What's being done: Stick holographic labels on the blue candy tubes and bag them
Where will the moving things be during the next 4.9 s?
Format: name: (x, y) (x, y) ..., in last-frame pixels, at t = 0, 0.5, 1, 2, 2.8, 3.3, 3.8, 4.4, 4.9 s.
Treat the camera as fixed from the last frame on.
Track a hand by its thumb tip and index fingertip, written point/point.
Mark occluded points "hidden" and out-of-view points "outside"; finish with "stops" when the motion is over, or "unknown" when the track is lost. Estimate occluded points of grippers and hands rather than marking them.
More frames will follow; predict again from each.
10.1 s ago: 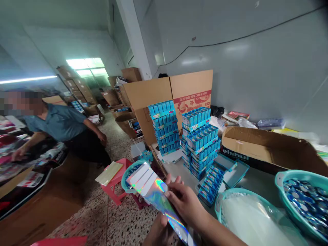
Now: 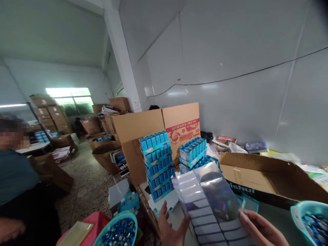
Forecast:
holographic label sheet: hidden (203, 210) (204, 215) (221, 205) (222, 209) (202, 227) (218, 236) outside outside
left hand: (183, 213)/(165, 203) (190, 211)/(193, 205) (201, 204)/(204, 206) (201, 199)/(203, 191) (200, 210)/(199, 196) (192, 221)/(189, 222) (204, 225)/(203, 215) outside/(240, 242) outside

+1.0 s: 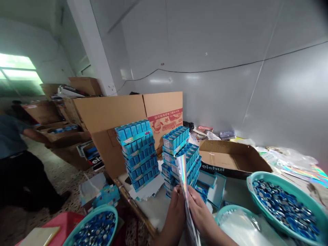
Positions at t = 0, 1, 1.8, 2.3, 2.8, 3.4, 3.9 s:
holographic label sheet: (187, 198) (201, 187) (203, 190) (185, 209) (198, 213) (223, 225) (241, 230)
left hand: (184, 189)/(186, 189) (184, 183)/(185, 176) (182, 194)/(182, 181) (175, 205)/(172, 206) (186, 205)/(185, 197) (211, 218)/(214, 212) (225, 224)/(226, 219)
right hand: (185, 190)/(176, 186) (200, 190)/(192, 182) unknown

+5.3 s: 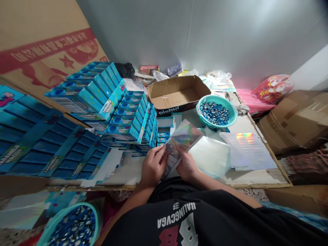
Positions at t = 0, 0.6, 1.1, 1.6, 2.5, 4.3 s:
holographic label sheet: (179, 147) (181, 149) (179, 151) (174, 145) (183, 141) hidden
left hand: (167, 155)/(167, 146) (169, 157)/(170, 149) (175, 158)/(172, 145) (169, 155)/(161, 139) (171, 162)/(176, 156) unknown
right hand: (176, 145)/(175, 142) (179, 147)/(176, 145) (186, 142)/(170, 145) (181, 150)/(175, 149) (174, 153)/(176, 159) unknown

